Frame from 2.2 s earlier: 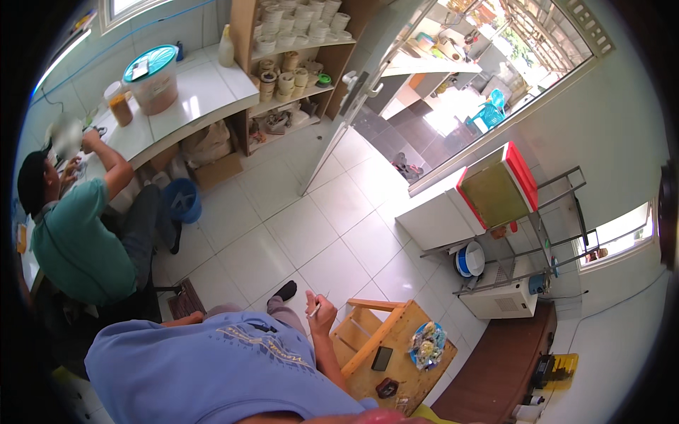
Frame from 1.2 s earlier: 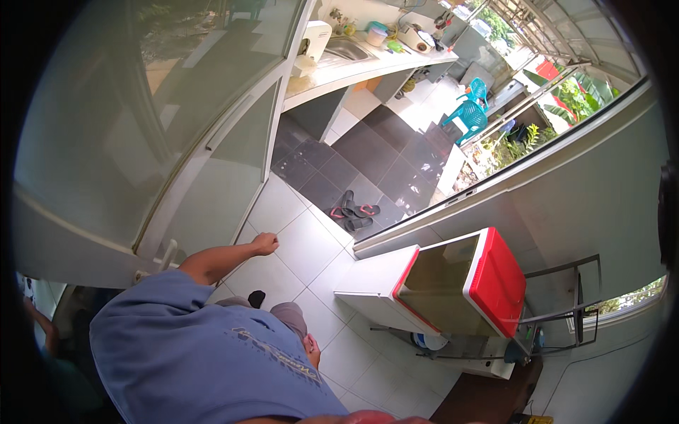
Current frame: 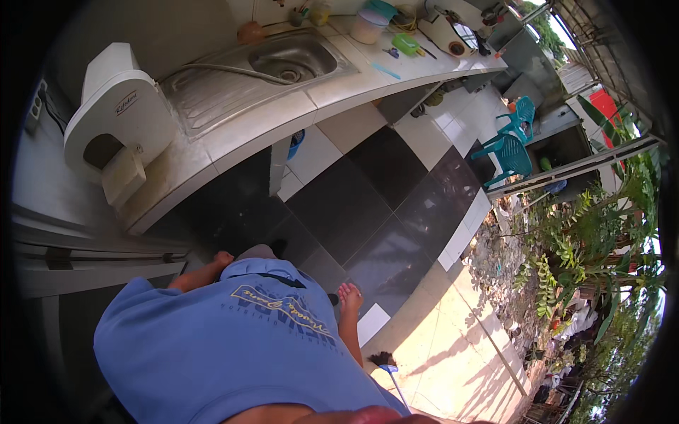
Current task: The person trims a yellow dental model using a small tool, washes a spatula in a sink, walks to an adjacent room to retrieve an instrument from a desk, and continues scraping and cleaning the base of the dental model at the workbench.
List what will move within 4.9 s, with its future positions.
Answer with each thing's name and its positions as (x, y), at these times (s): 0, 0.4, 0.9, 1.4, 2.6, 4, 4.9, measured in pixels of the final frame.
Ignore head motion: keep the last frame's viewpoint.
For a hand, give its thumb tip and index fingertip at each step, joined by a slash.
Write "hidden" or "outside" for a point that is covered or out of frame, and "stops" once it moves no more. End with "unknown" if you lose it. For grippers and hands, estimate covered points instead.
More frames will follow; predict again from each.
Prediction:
yellow dental model: (421, 52) (421, 52) (421, 52) (421, 52) (371, 72) (370, 80) (371, 70)
metal scalpel: hidden hidden (439, 120) (426, 67) (402, 64) (383, 77) (399, 49)
left hand: (233, 256)/(229, 260) (342, 154)/(342, 159) (383, 115)/(383, 120) (381, 67)/(380, 71) (393, 45)/(379, 46) (384, 54)/(370, 61) (405, 33)/(378, 38)
right hand: (353, 287)/(349, 284) (382, 252)/(381, 253) (434, 111)/(434, 112) (421, 66)/(424, 63) (403, 56)/(388, 59) (372, 74)/(373, 75) (392, 46)/(388, 47)

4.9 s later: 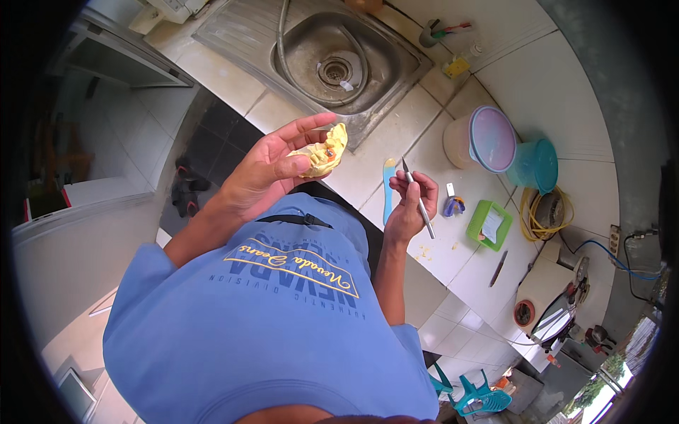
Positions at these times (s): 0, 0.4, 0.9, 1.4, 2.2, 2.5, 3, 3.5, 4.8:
yellow dental model: (324, 154) (372, 153) (371, 153) (369, 156) (356, 154) (359, 155) (360, 155) (359, 156) (286, 152)
metal scalpel: (418, 199) (395, 250) (374, 253) (370, 260) (369, 275) (372, 272) (376, 265) (372, 251) (394, 195)
left hand: (310, 159)/(332, 119) (304, 191)/(353, 108) (274, 201)/(338, 106) (279, 216)/(335, 115) (329, 227)/(281, 129) (332, 224)/(285, 131) (335, 222)/(294, 125) (334, 226)/(301, 120) (290, 167)/(291, 122)
right hand: (414, 181)/(414, 174) (377, 218)/(402, 204) (354, 217)/(374, 203) (352, 220)/(370, 210) (347, 236)/(370, 226) (345, 230)/(368, 223) (350, 226)/(373, 216) (331, 211)/(345, 180) (391, 177)/(393, 178)

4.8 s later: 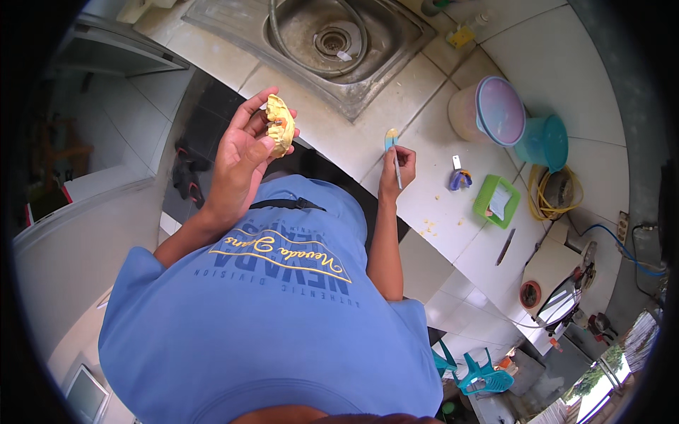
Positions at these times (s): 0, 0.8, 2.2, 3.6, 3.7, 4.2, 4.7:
yellow dental model: (279, 125) (272, 116) (292, 133) (276, 132) (275, 131) (275, 128) (297, 120)
metal scalpel: (397, 166) (391, 164) (351, 224) (394, 161) (393, 160) (393, 159) (409, 183)
left hand: (275, 138)/(277, 92) (268, 128)/(267, 84) (310, 186)/(270, 80) (276, 166)/(261, 88) (277, 164)/(260, 87) (276, 158)/(260, 86) (299, 161)/(282, 74)
right hand: (393, 147)/(395, 149) (385, 146)/(389, 147) (324, 187)/(348, 179) (389, 145)/(390, 147) (389, 144)/(391, 147) (388, 144)/(390, 146) (394, 162)/(401, 155)

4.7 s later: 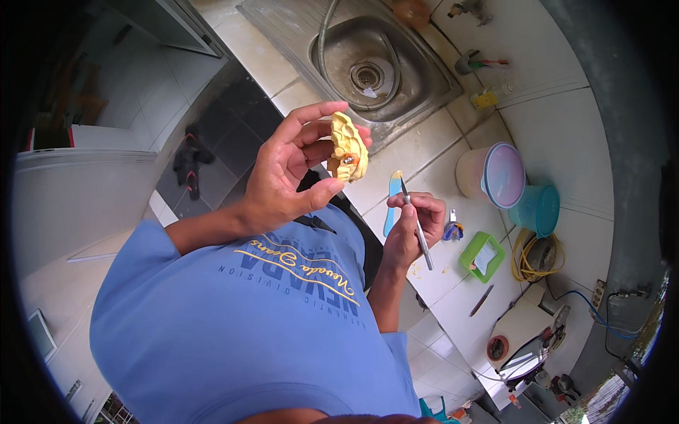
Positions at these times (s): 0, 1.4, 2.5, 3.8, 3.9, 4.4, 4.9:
yellow dental model: (348, 148) (336, 151) (332, 162) (333, 173) (335, 173) (343, 172) (348, 166)
metal scalpel: (417, 225) (374, 240) (369, 240) (374, 246) (385, 233) (426, 217) (404, 205)
left hand: (343, 185)/(343, 103) (341, 199)/(329, 106) (339, 208)/(324, 116) (318, 189)/(353, 125) (313, 183)/(356, 129) (325, 168)/(364, 138) (341, 175)/(356, 129)
right hand: (408, 204)/(415, 200) (353, 200)/(376, 197) (348, 206)/(355, 178) (332, 211)/(356, 163) (357, 188)/(384, 148) (432, 200)/(426, 186) (403, 188)/(404, 187)

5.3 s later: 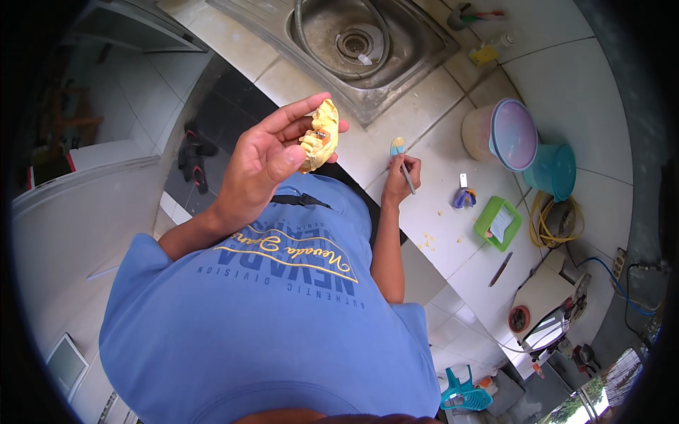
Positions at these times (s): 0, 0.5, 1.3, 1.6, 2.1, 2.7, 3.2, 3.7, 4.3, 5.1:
yellow dental model: (320, 136) (327, 133) (322, 151) (308, 152) (296, 153) (293, 157) (294, 169) (288, 153) (295, 147) (278, 124)
metal scalpel: (406, 174) (401, 172) (400, 222) (380, 228) (366, 229) (367, 238) (348, 233) (423, 209) (424, 202) (399, 174)
left hand: (306, 147)/(326, 98) (314, 143)/(330, 93) (293, 167)/(351, 97) (275, 169)/(339, 94) (264, 173)/(328, 94) (264, 172)/(325, 98) (261, 184)/(326, 109) (304, 204)/(297, 85) (312, 194)/(300, 98) (239, 133)/(282, 88)
right hand: (401, 154)/(400, 158) (397, 154)/(398, 158) (373, 196)/(399, 181) (351, 202)/(376, 185) (338, 201)/(362, 185) (344, 209)/(350, 175) (306, 215)/(313, 163) (399, 159)/(422, 145) (423, 148)/(416, 141) (393, 153)/(394, 157)

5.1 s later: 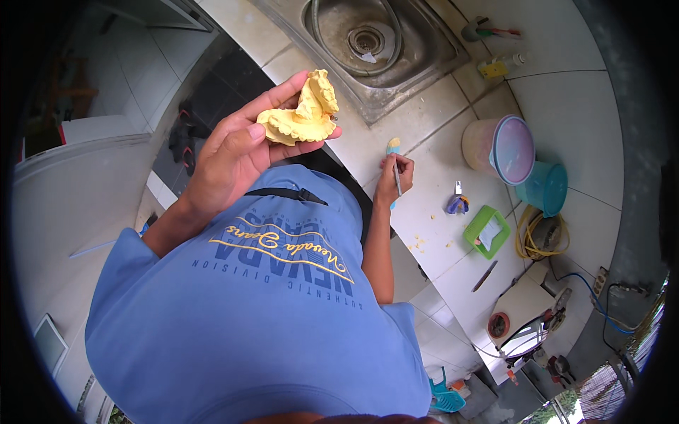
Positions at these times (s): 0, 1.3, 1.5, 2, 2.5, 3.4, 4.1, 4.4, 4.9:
yellow dental model: (302, 114) (329, 157) (326, 159) (318, 164) (312, 172) (306, 169) (298, 135) (310, 130) (310, 122)
metal scalpel: (397, 175) (394, 236) (392, 238) (392, 242) (376, 238) (379, 247) (439, 218) (431, 227) (419, 216)
left hand: (267, 119)/(306, 77) (319, 244)/(328, 86) unknown
right hand: (394, 154)/(393, 157) (366, 194)/(387, 189) (363, 192)/(381, 186) (365, 203)/(387, 195) (338, 206)/(339, 166) (334, 211)/(343, 168) (443, 164)/(432, 176) (429, 169)/(424, 177) (385, 168)/(426, 142)

